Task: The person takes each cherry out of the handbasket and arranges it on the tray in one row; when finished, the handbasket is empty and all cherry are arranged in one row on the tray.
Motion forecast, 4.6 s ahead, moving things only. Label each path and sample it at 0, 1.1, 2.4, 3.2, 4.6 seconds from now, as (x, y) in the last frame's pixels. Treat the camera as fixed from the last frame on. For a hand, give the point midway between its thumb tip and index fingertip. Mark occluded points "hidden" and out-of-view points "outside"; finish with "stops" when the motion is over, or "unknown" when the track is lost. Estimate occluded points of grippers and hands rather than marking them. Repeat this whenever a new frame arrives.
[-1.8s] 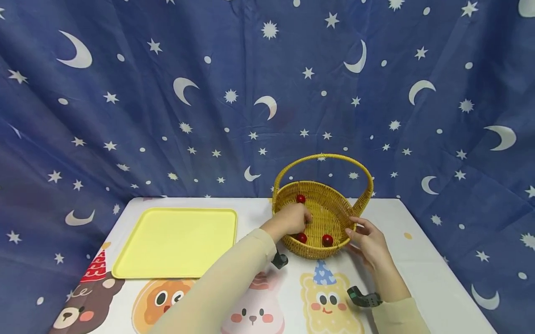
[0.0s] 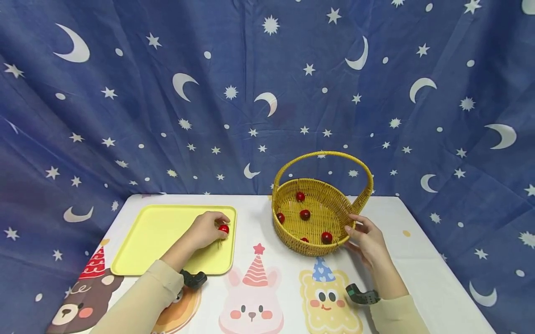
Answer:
dark red cherry: (305, 214) hidden (281, 208) (207, 228) (209, 230)
left hand: (228, 228) (316, 213) (284, 213) (211, 231) (310, 225)

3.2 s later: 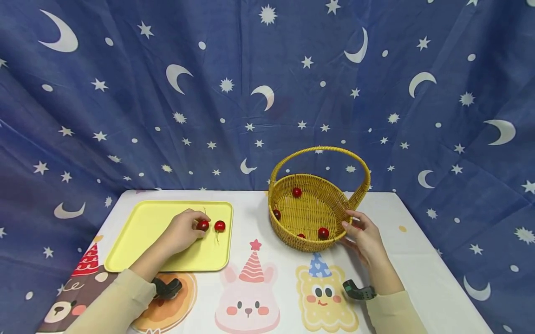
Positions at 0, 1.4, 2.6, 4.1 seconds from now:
red cherry: (324, 233) (324, 233) (317, 221) (189, 226)
left hand: (207, 227) (307, 221) (320, 224) (192, 228)

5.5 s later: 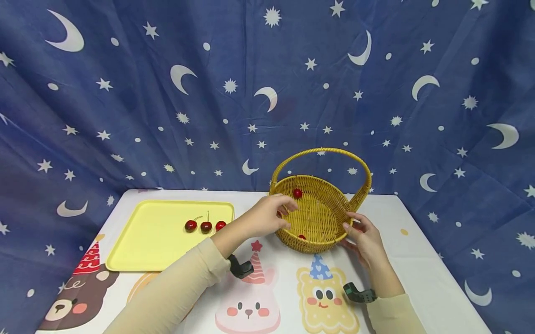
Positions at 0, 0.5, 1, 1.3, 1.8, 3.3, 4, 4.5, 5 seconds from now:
red cherry: (302, 237) (302, 237) (308, 233) (310, 217) (285, 203) (175, 224) stops
left hand: (293, 219) (304, 227) (310, 234) (312, 220) (288, 206) (180, 225) (179, 221) (246, 211) (304, 216)

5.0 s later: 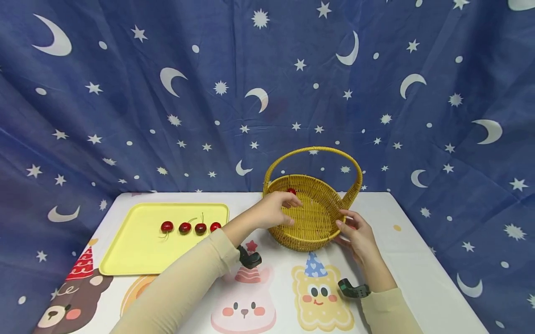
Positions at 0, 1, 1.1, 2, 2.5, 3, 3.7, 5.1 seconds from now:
red cherry: hidden hidden hidden (278, 216) (213, 211) (155, 213) (150, 227) (150, 229)
left hand: (297, 214) (292, 227) (291, 227) (286, 214) (219, 211) (164, 214) (155, 229) (295, 199)

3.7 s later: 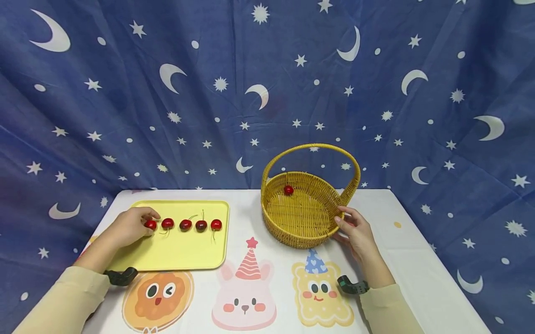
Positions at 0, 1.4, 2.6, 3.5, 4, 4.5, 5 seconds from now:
red cherry: (288, 190) (288, 190) (297, 207) (227, 212) (139, 218) (134, 225) (137, 224)
left hand: (155, 226) (296, 196) (299, 209) (232, 214) (145, 219) (138, 226) (139, 224)

